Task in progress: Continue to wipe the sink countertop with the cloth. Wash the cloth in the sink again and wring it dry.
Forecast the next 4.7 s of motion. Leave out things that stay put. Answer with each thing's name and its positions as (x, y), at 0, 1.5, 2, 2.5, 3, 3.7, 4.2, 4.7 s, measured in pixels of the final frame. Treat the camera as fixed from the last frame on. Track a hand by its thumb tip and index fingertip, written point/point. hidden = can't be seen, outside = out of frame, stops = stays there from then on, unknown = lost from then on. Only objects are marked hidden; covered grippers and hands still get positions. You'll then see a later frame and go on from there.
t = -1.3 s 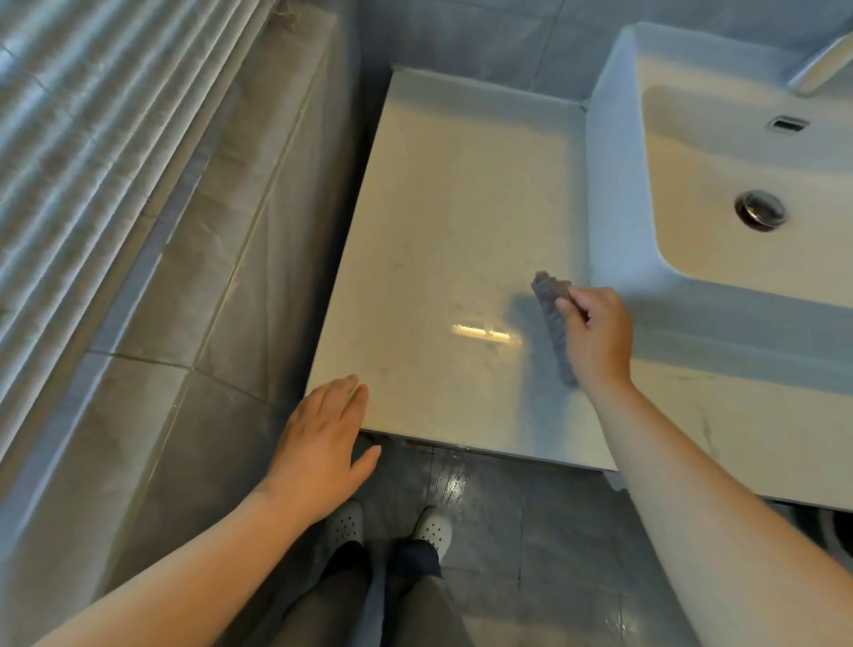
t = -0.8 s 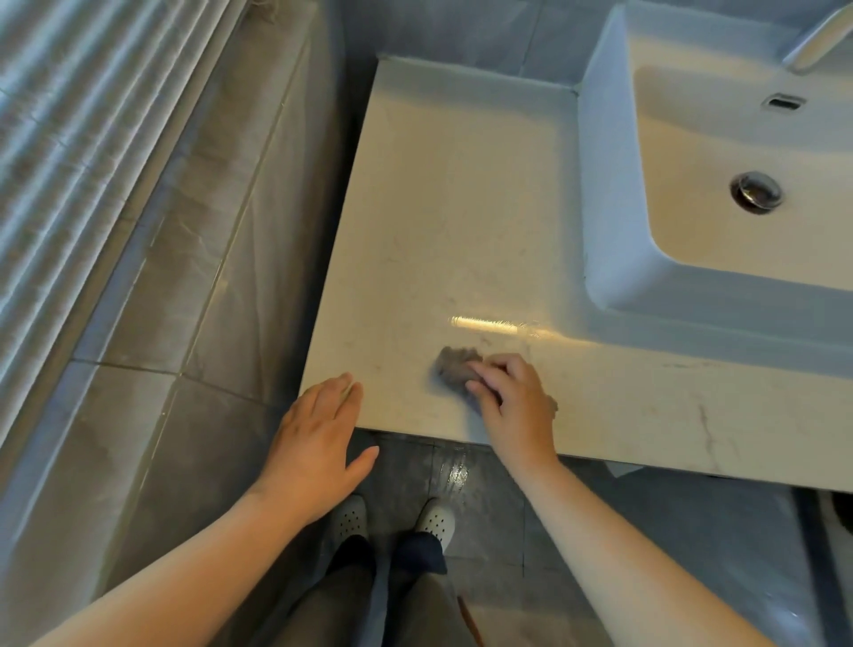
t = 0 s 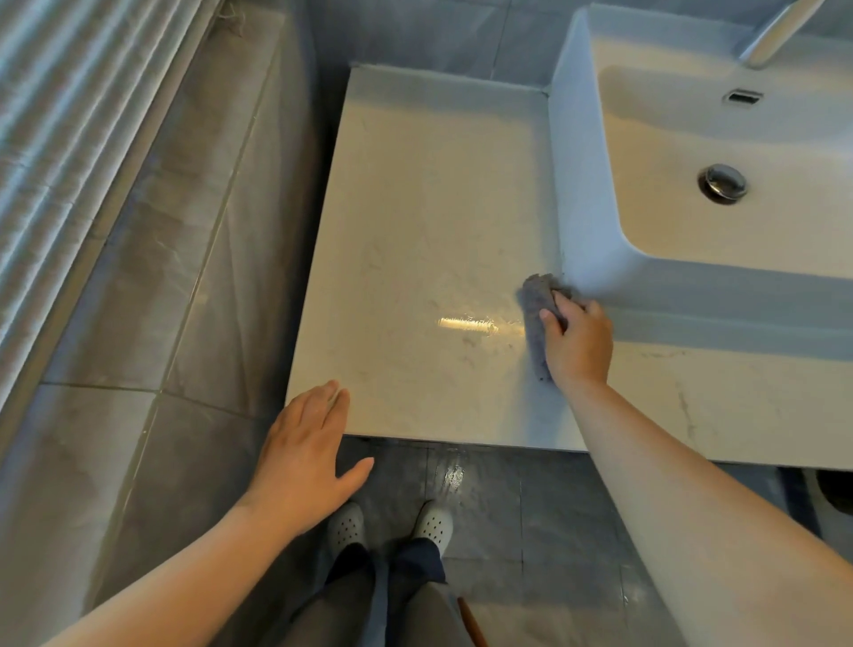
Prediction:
gray cleaning cloth: (540, 317) outside outside outside outside outside outside outside
left hand: (373, 456)/(340, 397) (775, 325)/(750, 294) outside outside outside outside outside outside
right hand: (547, 310)/(548, 300) outside outside outside outside outside outside outside

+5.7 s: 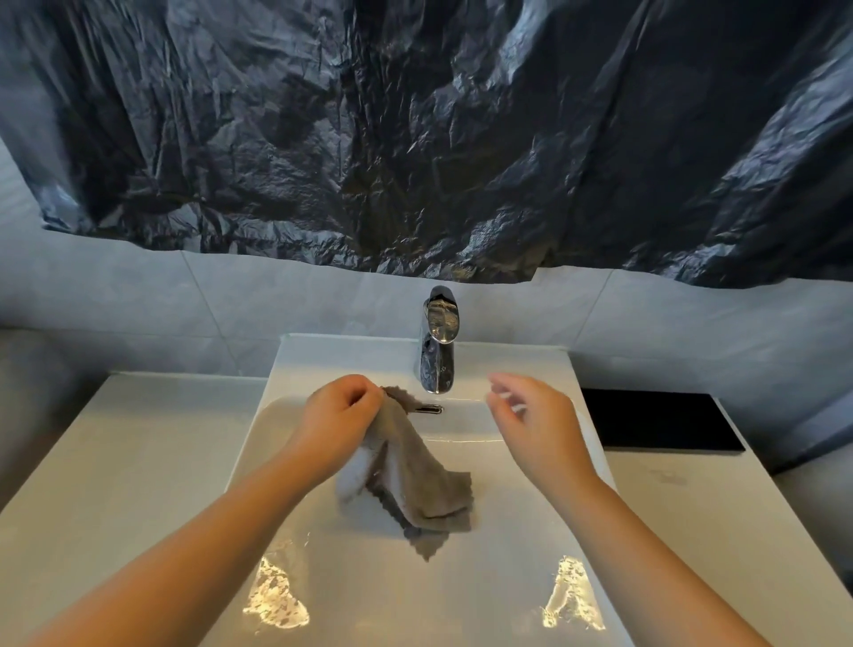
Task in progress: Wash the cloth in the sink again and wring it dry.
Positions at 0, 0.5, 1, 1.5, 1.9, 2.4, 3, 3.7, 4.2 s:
gray cleaning cloth: (409, 474) (407, 481) (420, 480) (413, 486) (411, 476) (421, 486) (410, 469) (407, 476) (419, 458)
left hand: (369, 381)/(383, 400) (387, 405)/(402, 420) (406, 405)/(420, 422) (423, 426)/(417, 446) (409, 396)/(404, 420) (423, 439)/(408, 434) (399, 391)/(399, 415) (410, 403)/(419, 423) (394, 419)/(381, 414)
right hand: (491, 393)/(486, 374) (445, 309)/(434, 316) (450, 428)/(439, 416) (428, 402)/(423, 404) (424, 442)/(413, 439) (432, 428)/(432, 426) (443, 451)/(446, 463) (446, 443)/(445, 433) (455, 412)/(448, 424)

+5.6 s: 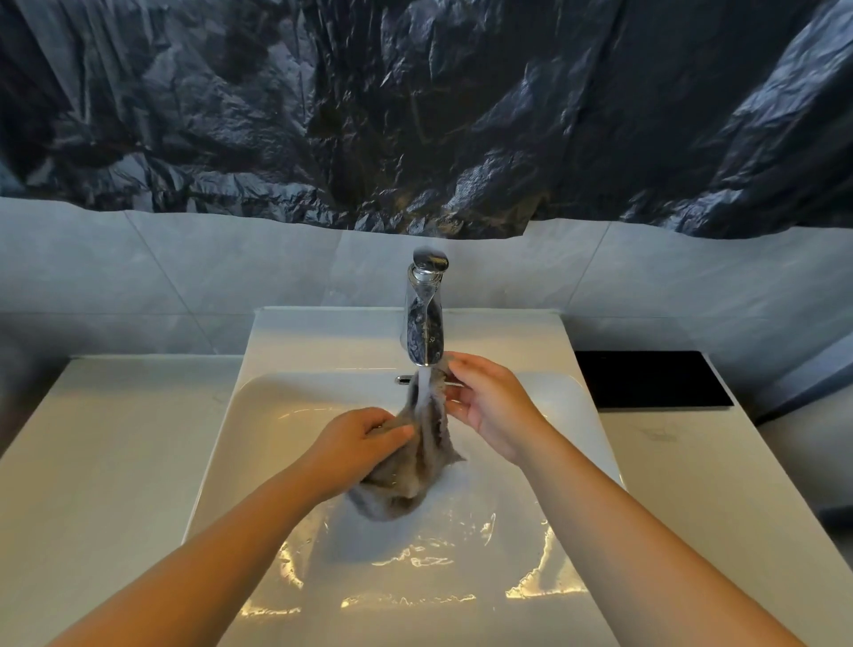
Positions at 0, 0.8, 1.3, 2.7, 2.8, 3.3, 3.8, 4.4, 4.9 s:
gray cleaning cloth: (411, 460) (414, 434) (408, 423) (425, 432) (422, 437) (413, 432) (424, 450) (406, 462) (382, 459)
left hand: (412, 418)/(408, 430) (399, 400)/(374, 391) (384, 390)/(389, 392) (394, 374)/(416, 417) (399, 373)/(413, 419) (389, 387)/(409, 413) (401, 397)/(418, 425) (376, 388)/(392, 420) (353, 379)/(359, 418)
right hand: (447, 364)/(431, 357) (448, 381)/(436, 395) (446, 389)/(431, 397) (435, 388)/(415, 404) (435, 387)/(420, 402) (428, 397)/(428, 401) (434, 399)/(415, 417) (458, 376)/(455, 357) (431, 312)/(438, 259)

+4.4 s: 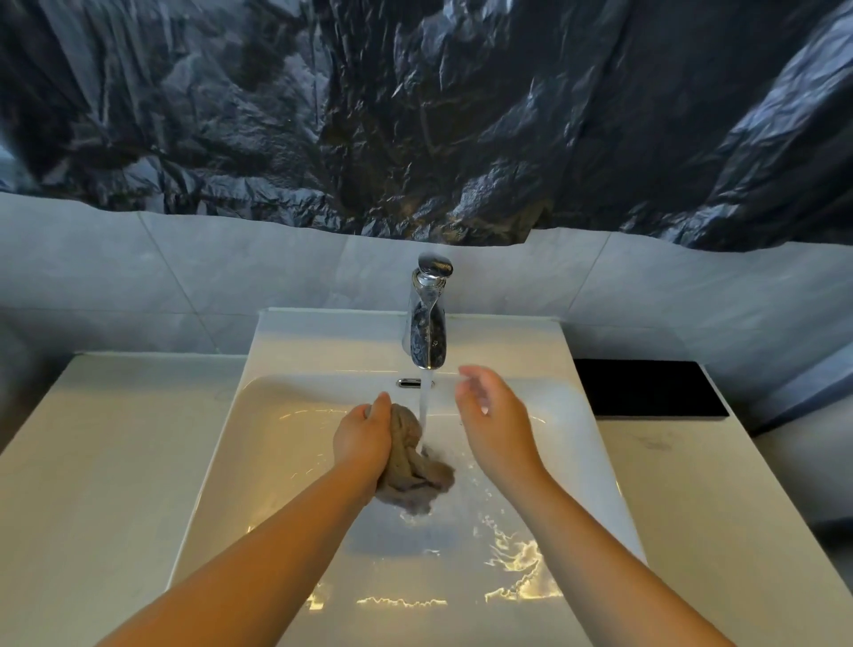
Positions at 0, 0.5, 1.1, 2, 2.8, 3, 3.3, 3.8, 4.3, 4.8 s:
gray cleaning cloth: (407, 464) (384, 461) (390, 491) (408, 492) (417, 521) (427, 503) (418, 515) (437, 513) (434, 504) (442, 468)
chrome faucet lever: (435, 267) (431, 274) (433, 287) stops
left hand: (379, 391)/(393, 423) (357, 381)/(362, 420) (371, 434)/(383, 444) (386, 409)/(388, 425) (396, 466)/(359, 496) (388, 444)/(373, 473) (404, 435)/(367, 467) (371, 437)/(355, 449) (371, 457)/(340, 449) (348, 374)/(351, 380)
right hand: (460, 380)/(457, 362) (435, 318)/(443, 266) (413, 505)/(413, 480) (421, 482)/(421, 485) (441, 475)/(457, 444) (476, 460)/(468, 443) (511, 456)/(494, 471) (521, 455)/(504, 452) (563, 434)/(547, 460) (561, 413)/(554, 415)

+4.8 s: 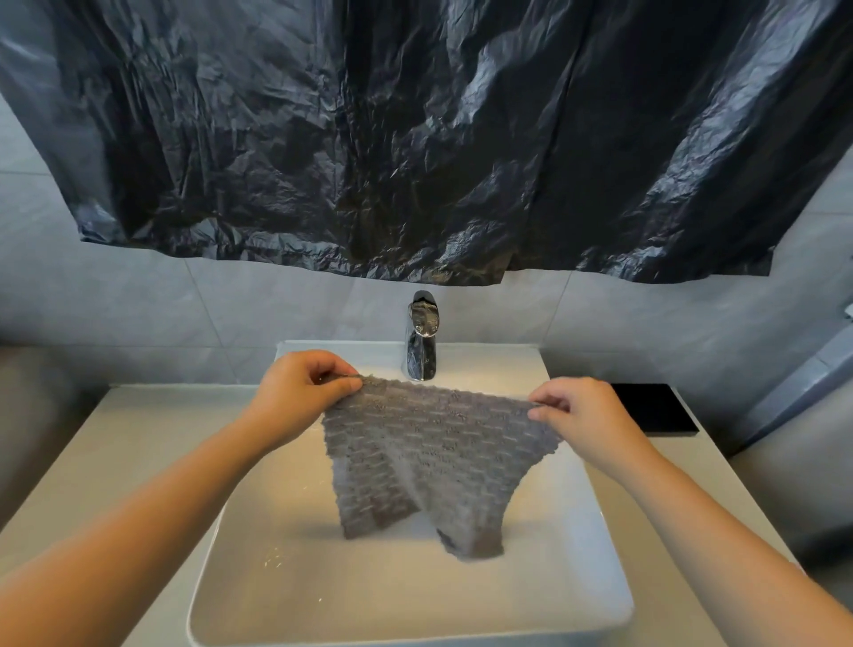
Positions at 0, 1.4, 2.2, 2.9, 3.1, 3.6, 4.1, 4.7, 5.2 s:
gray cleaning cloth: (433, 456) (426, 547) (427, 529) (427, 530) (427, 526) (370, 535) (374, 529) (376, 516) (380, 530)
left hand: (358, 381)/(360, 385) (353, 532)/(349, 535) (354, 476)/(361, 477) (358, 474)/(356, 477) (356, 465)/(354, 464) (303, 481)/(307, 477) (337, 494)/(329, 515) (332, 489)/(330, 486) (355, 492)/(350, 460)
right hand: (530, 412)/(523, 412) (515, 546)/(532, 568) (488, 477)/(483, 481) (487, 486)/(490, 485) (482, 483)/(491, 483) (376, 492)/(370, 492) (413, 503)/(411, 506) (351, 567)/(340, 552) (423, 494)/(423, 470)

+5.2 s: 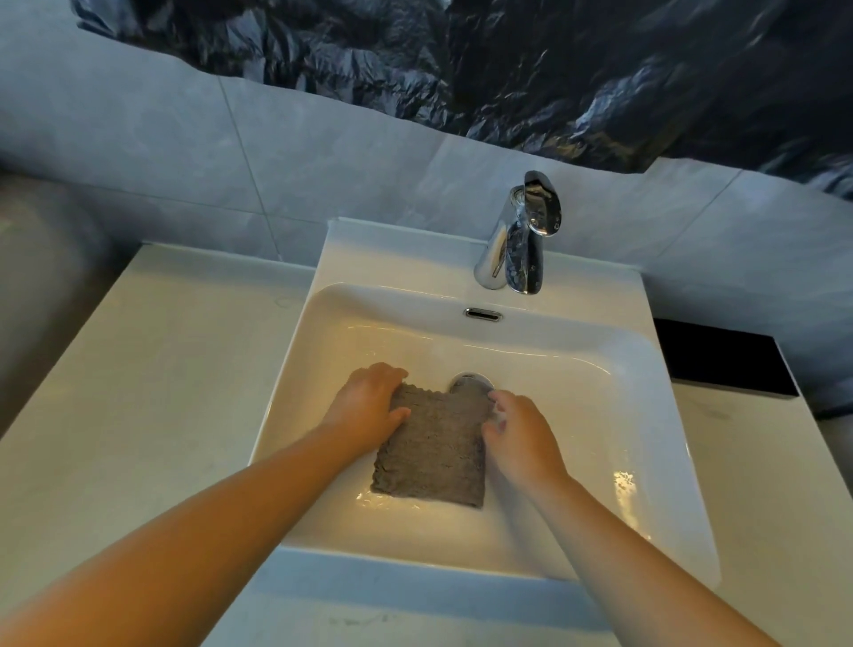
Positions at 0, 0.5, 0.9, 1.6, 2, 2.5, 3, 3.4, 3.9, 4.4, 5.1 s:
gray cleaning cloth: (433, 446) (433, 450) (436, 472) (467, 460) (564, 401) (633, 332) (650, 341) (702, 375) (642, 377) (662, 357) (646, 388)
left hand: (411, 403)/(405, 367) (408, 395)/(408, 390) (406, 485)/(397, 480) (434, 471)/(423, 461) (570, 450)/(573, 429) (640, 372)/(611, 343) (679, 375)/(637, 348) (743, 436)/(694, 416) (670, 414)/(615, 394) (673, 369)/(647, 402) (678, 431)/(619, 413)
right hand: (486, 418)/(487, 391) (481, 411)/(479, 398) (491, 497)/(477, 494) (501, 439)/(515, 429) (634, 325)/(622, 300) (680, 251)/(712, 313) (755, 293)/(728, 252) (785, 300)/(726, 329) (657, 333)/(673, 370) (776, 353)/(759, 270) (705, 327)/(654, 387)

